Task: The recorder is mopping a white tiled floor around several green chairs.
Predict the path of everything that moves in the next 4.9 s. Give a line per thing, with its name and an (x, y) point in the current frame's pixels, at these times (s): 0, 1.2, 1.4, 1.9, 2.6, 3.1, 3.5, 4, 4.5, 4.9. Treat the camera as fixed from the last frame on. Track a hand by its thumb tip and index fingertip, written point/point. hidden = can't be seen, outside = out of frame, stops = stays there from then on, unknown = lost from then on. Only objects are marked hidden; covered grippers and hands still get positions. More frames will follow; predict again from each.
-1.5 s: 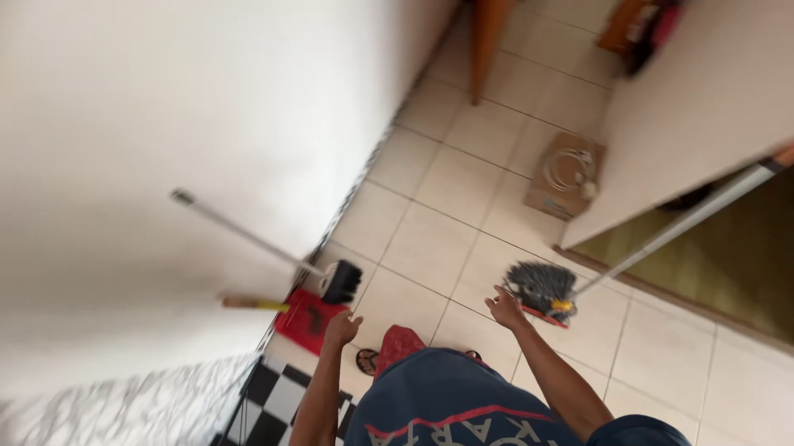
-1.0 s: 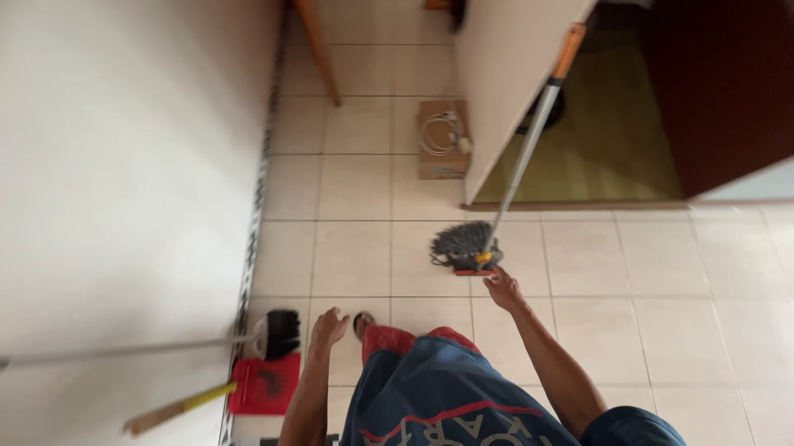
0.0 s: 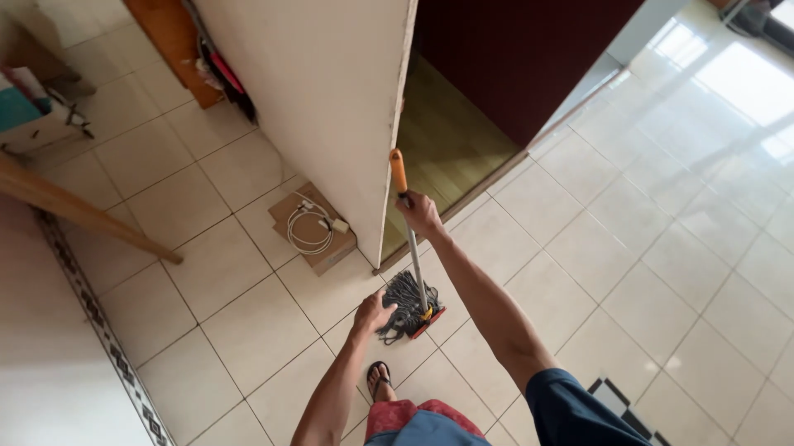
grey string mop with orange grip: (413, 251) (545, 343) (561, 369) (569, 358) (640, 316) (686, 288) (736, 273) (789, 232) outside outside
left hand: (398, 304)/(384, 288) (506, 301)/(520, 318) (538, 324)/(535, 324) (590, 316)/(591, 319) (700, 280)/(700, 284) (772, 253)/(765, 259) outside outside outside outside
right hand: (393, 200)/(401, 196) outside outside outside (771, 314)/(764, 287) (793, 267)/(788, 270) outside outside outside outside

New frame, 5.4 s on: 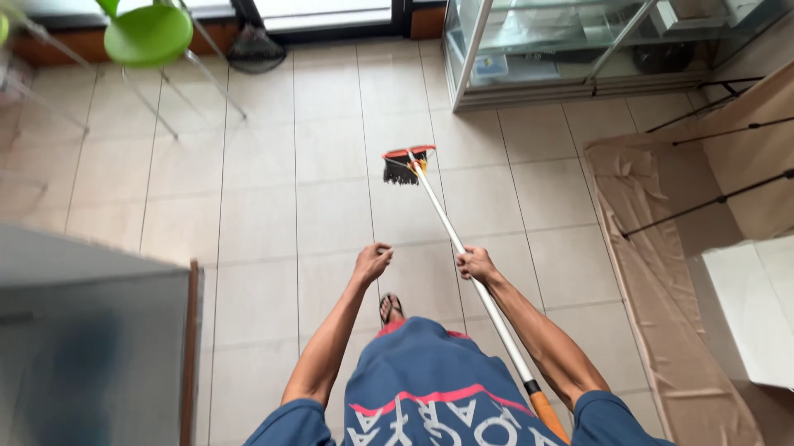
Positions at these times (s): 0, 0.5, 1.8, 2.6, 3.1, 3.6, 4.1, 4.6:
grey string mop with orange grip: (462, 251) (445, 157) (426, 90) (409, 61) (413, 49) (420, 85) (426, 70) (425, 39)
left hand: (393, 249)/(390, 247) (348, 167)/(345, 168) (347, 119)/(345, 124) (329, 118)/(325, 122) (317, 116)/(314, 121) (330, 111)/(328, 113) (350, 108)/(346, 111) (353, 109)/(349, 112)
right hand: (457, 254)/(456, 252) (438, 158)/(441, 157) (450, 131)/(452, 124) (418, 92)/(417, 91) (425, 81)/(424, 79) (436, 126)/(440, 115) (441, 107)/(443, 100) (440, 67)/(439, 68)

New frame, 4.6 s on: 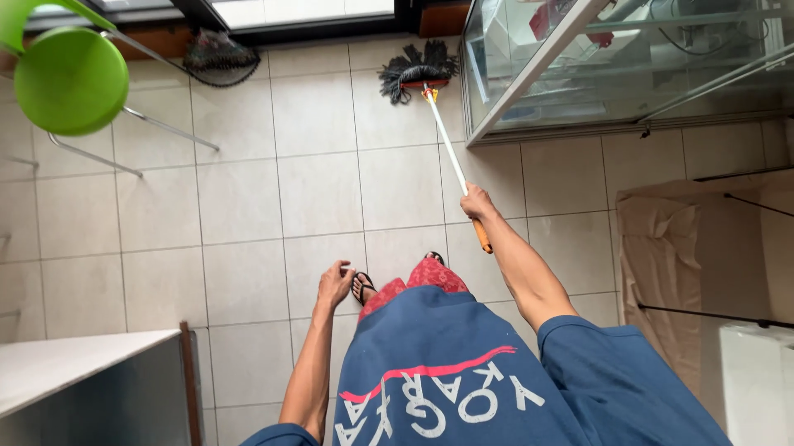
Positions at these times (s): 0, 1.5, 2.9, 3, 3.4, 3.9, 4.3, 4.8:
grey string mop with orange grip: (449, 149) (451, 134) (442, 148) (441, 150) (441, 213) (439, 224) (443, 144) (443, 142)
left hand: (354, 267)/(349, 261) (362, 269)/(356, 264) (349, 279)/(342, 274) (347, 280)/(341, 275) (340, 272)/(335, 265) (341, 257)/(336, 251) (346, 227)/(341, 222) (348, 220)/(344, 217)
right hand: (466, 197)/(464, 187) (465, 177)/(464, 175) (453, 180)/(451, 175) (454, 185)/(453, 179) (461, 264)/(459, 243) (452, 269)/(452, 249) (451, 175)/(451, 169) (453, 173)/(452, 167)

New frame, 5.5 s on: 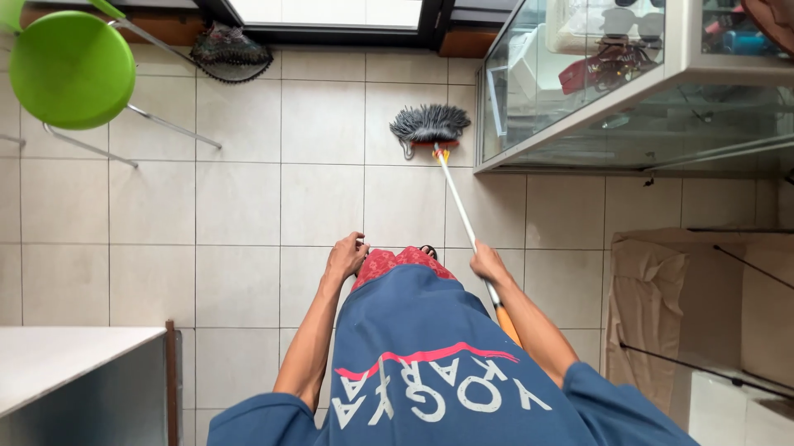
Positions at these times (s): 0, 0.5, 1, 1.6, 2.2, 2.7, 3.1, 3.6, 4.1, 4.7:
grey string mop with orange grip: (466, 223) (467, 152) (438, 225) (413, 211) (394, 169) (362, 206) (340, 158) (327, 164) (318, 209) (313, 137)
left hand: (368, 242)/(363, 236) (359, 260)/(352, 253) (340, 245)/(336, 237) (305, 236)/(302, 229) (291, 237)/(288, 232) (284, 213)/(282, 206) (252, 211)/(253, 206) (214, 218)/(215, 210) (231, 204)/(231, 199) (211, 221)/(211, 215)
right hand: (477, 253)/(474, 245) (469, 181)/(473, 178) (456, 273)/(455, 252) (422, 243)/(422, 229) (403, 206)/(406, 193) (379, 259)/(381, 237) (345, 183)/(348, 175) (332, 205)/(338, 192) (333, 272)/(338, 248) (316, 163)/(322, 159)

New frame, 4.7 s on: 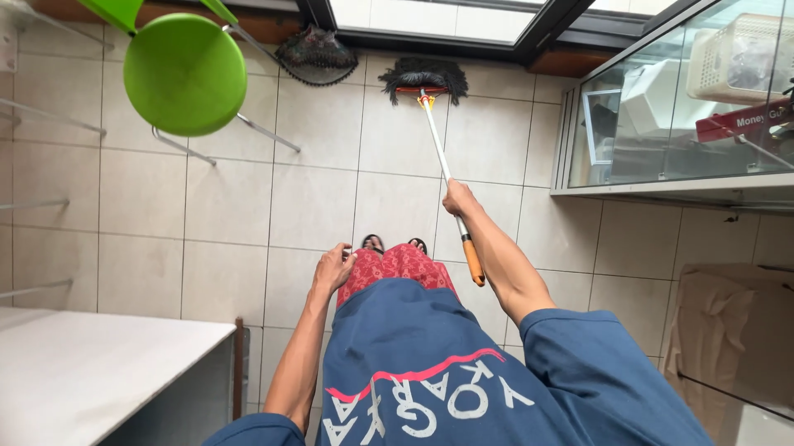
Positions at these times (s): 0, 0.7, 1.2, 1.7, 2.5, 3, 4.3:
grey string mop with orange grip: (445, 168) (414, 254) (393, 204) (386, 176) (379, 244) (335, 191) (338, 281)
left hand: (355, 253)/(350, 245) (347, 247)/(342, 237) (299, 258)/(297, 249) (292, 263)/(289, 253) (291, 262)/(289, 253) (252, 263)/(252, 256) (274, 315)/(271, 304)
right hand: (447, 195)/(450, 191) (443, 328)/(439, 305) (401, 235)/(403, 220) (389, 203)/(393, 195) (396, 286)/(394, 267) (341, 217)/(343, 210) (378, 326)/(366, 303)

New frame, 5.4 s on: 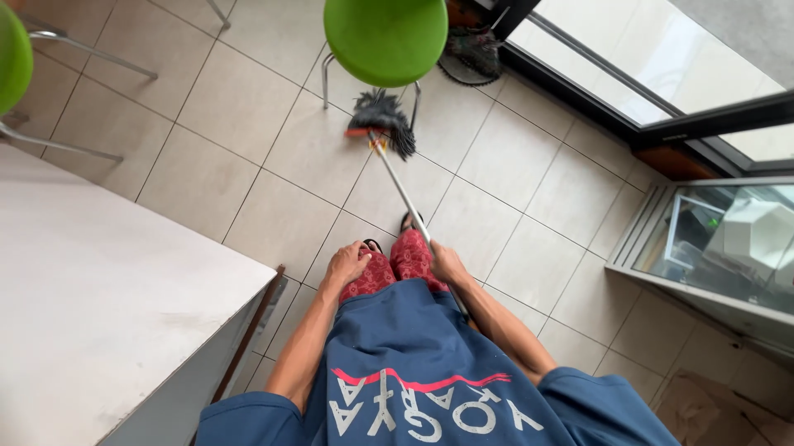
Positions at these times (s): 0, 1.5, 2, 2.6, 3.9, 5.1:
grey string mop with orange grip: (416, 217) (434, 209) (411, 144) (450, 198) (445, 207) (333, 133)
left hand: (371, 254)/(365, 247) (359, 244)/(353, 239) (373, 252)/(364, 247) (401, 252)/(391, 247) (404, 265)/(395, 261) (298, 259)/(290, 258)
right hand: (435, 258)/(430, 242) (497, 270)/(481, 247) (457, 186)/(448, 173) (509, 246)/(510, 254) (532, 245)/(509, 227) (350, 157)/(354, 155)

